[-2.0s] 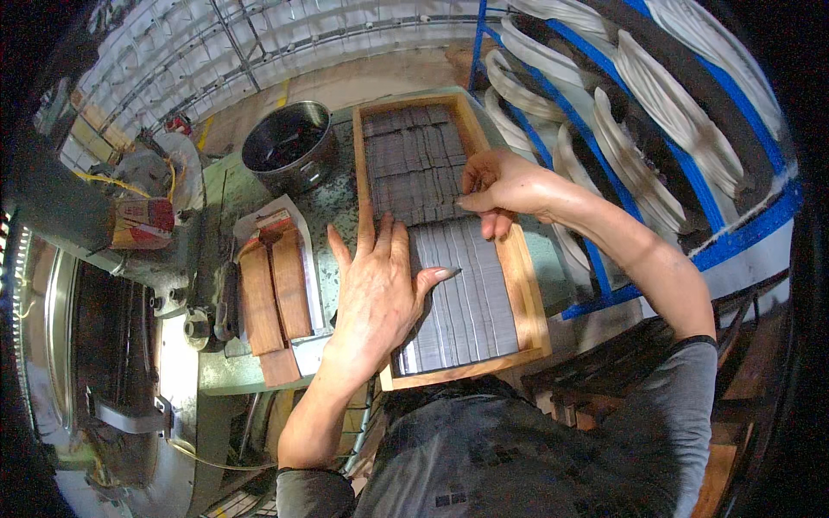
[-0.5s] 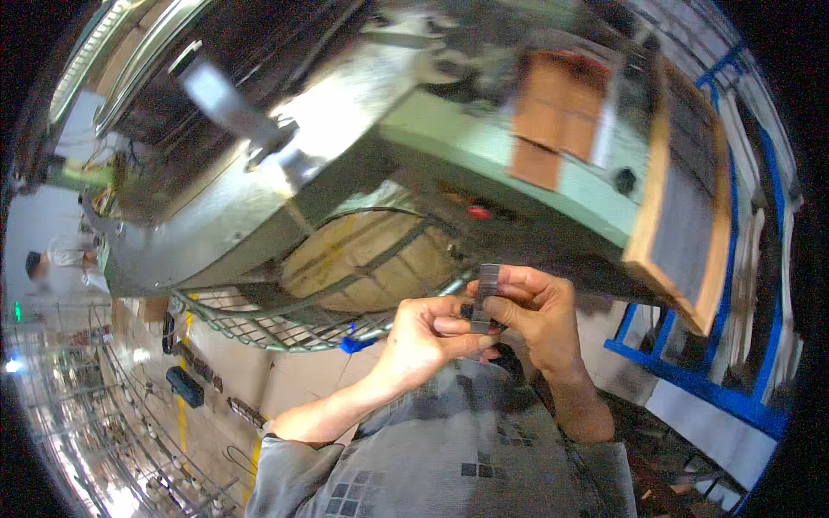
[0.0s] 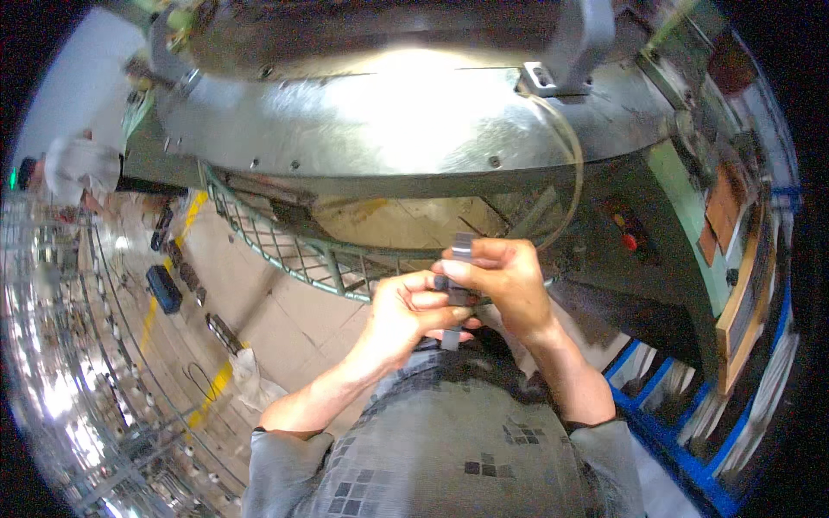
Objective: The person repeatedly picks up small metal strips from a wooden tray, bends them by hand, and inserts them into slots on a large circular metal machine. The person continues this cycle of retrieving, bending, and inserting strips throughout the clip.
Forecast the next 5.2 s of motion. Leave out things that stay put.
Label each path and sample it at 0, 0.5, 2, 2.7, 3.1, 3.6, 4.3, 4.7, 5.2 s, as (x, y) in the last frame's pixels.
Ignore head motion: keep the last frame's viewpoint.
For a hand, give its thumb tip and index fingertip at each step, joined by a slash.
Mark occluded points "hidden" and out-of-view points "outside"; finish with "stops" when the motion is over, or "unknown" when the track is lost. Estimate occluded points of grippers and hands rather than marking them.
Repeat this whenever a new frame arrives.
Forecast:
stack of thin metal strips: (457, 293) (364, 264) (306, 266) (304, 265) (304, 258) (306, 246) (318, 242) (313, 251) (310, 265)
left hand: (463, 310)/(462, 287) (364, 270)/(369, 253) (291, 280)/(311, 266) (289, 278)/(310, 263) (291, 272)/(313, 255) (294, 264)/(312, 248) (319, 254)/(338, 226) (315, 265)/(330, 245) (300, 282)/(321, 263)
right hand: (449, 267)/(446, 262) (362, 234)/(354, 234) (298, 241)/(311, 245) (298, 240)/(313, 243) (309, 233)/(319, 239) (312, 228)/(324, 233) (313, 211)/(320, 198) (322, 207)/(330, 202) (309, 230)/(327, 232)

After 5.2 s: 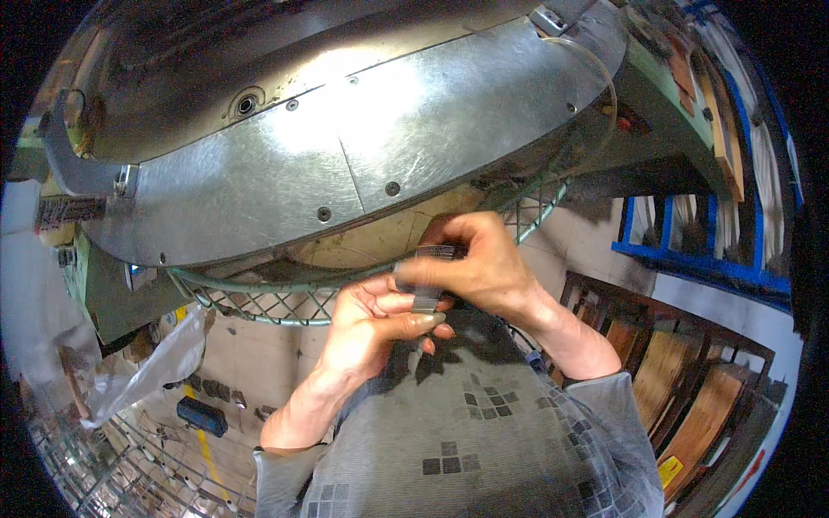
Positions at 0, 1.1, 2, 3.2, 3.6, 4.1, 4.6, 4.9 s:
stack of thin metal strips: (426, 295) (417, 272) (492, 349) (524, 349) (480, 308) (484, 318) (322, 126) (261, 33)
left hand: (427, 319)/(430, 287) (428, 282)/(425, 255) (493, 370)/(496, 343) (521, 361)/(521, 338) (496, 316)/(478, 296) (482, 308)/(466, 281) (334, 137)/(324, 87) (268, 5)/outside
right hand: (409, 261)/(414, 253) (401, 250)/(391, 233) (499, 332)/(490, 316) (573, 347)/(539, 334) (500, 354)/(507, 319) (502, 349)/(509, 345) (388, 180)/(388, 144) (269, 31)/(277, 20)

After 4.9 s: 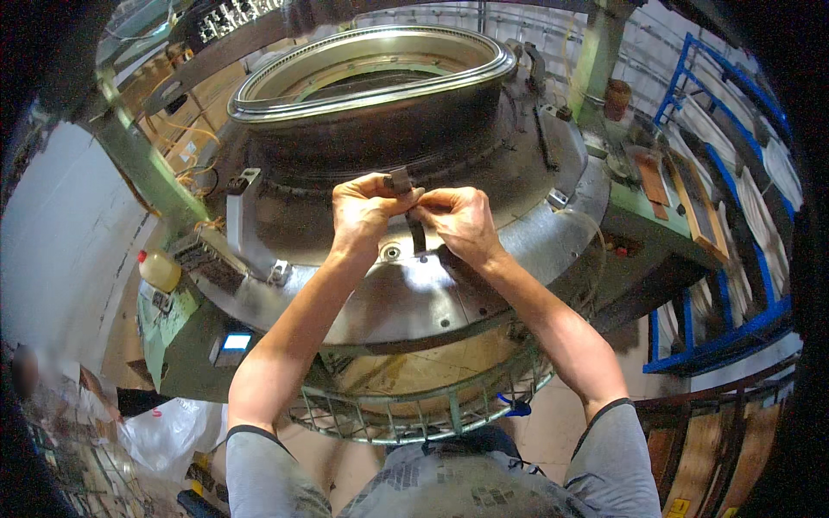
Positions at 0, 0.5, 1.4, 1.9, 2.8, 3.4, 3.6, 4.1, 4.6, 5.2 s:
stack of thin metal strips: (409, 210) (408, 162) hidden hidden hidden hidden hidden hidden hidden hidden
left hand: (418, 194)/(413, 186) (401, 152)/(406, 149) (393, 171)/(407, 157) (398, 169)/(407, 160) (400, 169)/(405, 167) (401, 168)/(405, 167) (402, 168)/(405, 168) (395, 172)/(411, 164) (396, 172)/(414, 165) (403, 168)/(405, 170)
right hand: (413, 209)/(413, 202) (415, 169)/(417, 177) (430, 159)/(429, 161) stops

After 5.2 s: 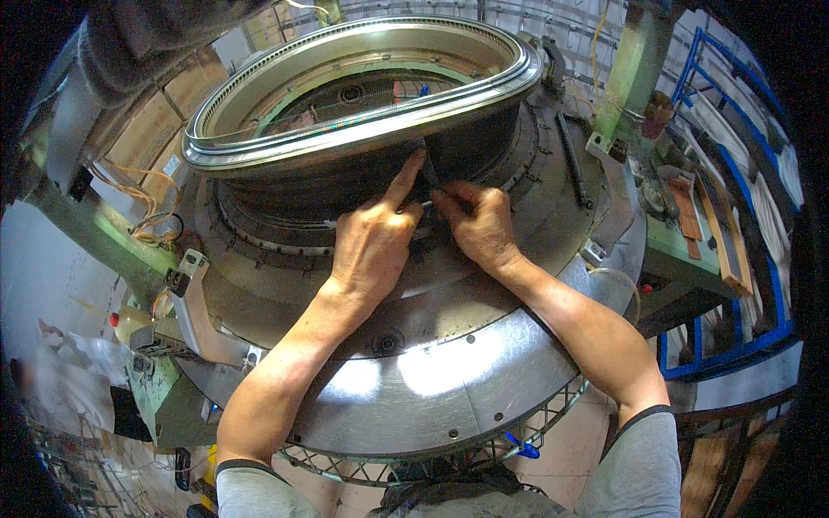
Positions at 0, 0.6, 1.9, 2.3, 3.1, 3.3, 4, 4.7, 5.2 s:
stack of thin metal strips: hidden hidden hidden hidden (376, 221) (379, 225) (381, 214) (418, 197) (431, 186)
left hand: (399, 218)/(402, 221) (391, 222)/(414, 212) (370, 192)/(412, 136) (378, 201)/(398, 181) (386, 213)/(382, 198) (387, 219)/(384, 203) (383, 219)/(380, 207) (420, 194)/(415, 179) (433, 199)/(430, 186)
right hand: (435, 198)/(438, 194) (437, 195)/(439, 193) (422, 188)/(427, 182) (411, 163)/(449, 164) (421, 154)/(408, 152) (434, 159)/(409, 147) (398, 241)/(397, 230) (446, 191)/(441, 200) (447, 196)/(445, 196)

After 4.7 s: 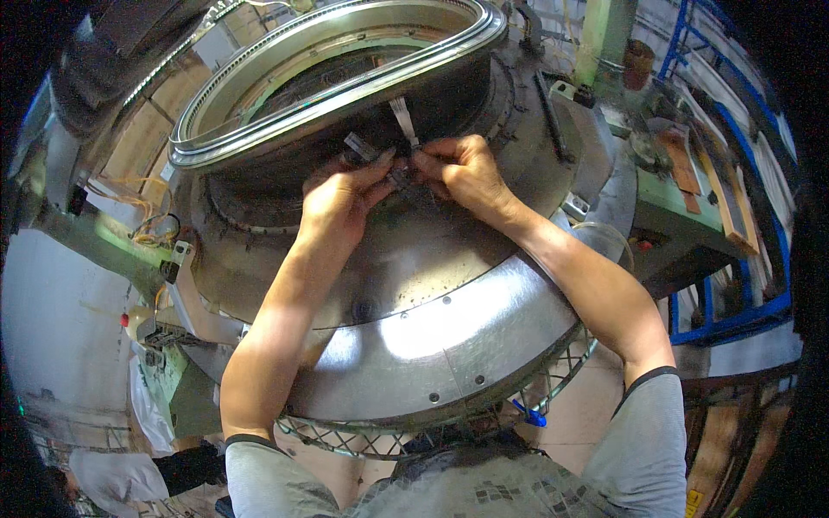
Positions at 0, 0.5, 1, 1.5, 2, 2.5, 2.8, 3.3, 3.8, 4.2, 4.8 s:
left hand: (386, 162)/(380, 149) (394, 165)/(390, 154) (368, 183)/(383, 171) (369, 189)/(382, 179) (372, 191)/(382, 182) (371, 191)/(383, 182) (372, 191)/(384, 184) (374, 190)/(387, 183) (370, 193)/(391, 182) (377, 188)/(396, 173) (371, 192)/(399, 140)
right hand: (415, 158)/(412, 167) (417, 162)/(417, 163) (417, 162)/(416, 161) (416, 162)/(417, 162) (418, 162)/(418, 159) (417, 158)/(418, 159) (416, 158)/(418, 157) (416, 156)/(420, 156) (417, 157)/(419, 157) (418, 157)/(423, 155) (440, 205)/(433, 193)

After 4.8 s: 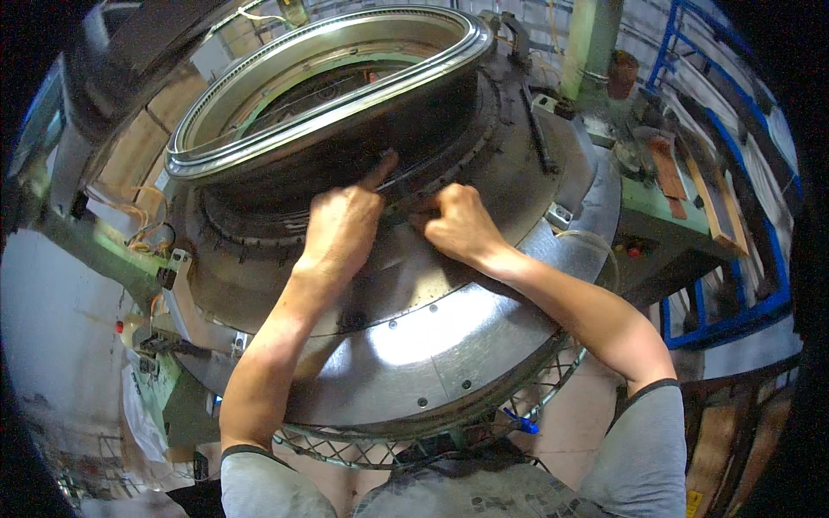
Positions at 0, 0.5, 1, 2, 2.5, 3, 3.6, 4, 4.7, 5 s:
stack of thin metal strips: hidden hidden (371, 200) (347, 196) (381, 187) (378, 169) hidden hidden hidden hidden
left hand: (361, 205)/(387, 154) (345, 179)/(360, 150) (373, 219)/(379, 200) (344, 199)/(343, 194) (381, 185)/(379, 184) (388, 163)/(386, 153) (372, 195)/(385, 183) (379, 198)/(389, 188) stops
right hand: (427, 217)/(421, 205) (389, 162)/(397, 155) (382, 138)/(416, 133) (363, 229)/(360, 216) (399, 203)/(391, 194) (409, 172)/(406, 177) (416, 167)/(411, 164) stops

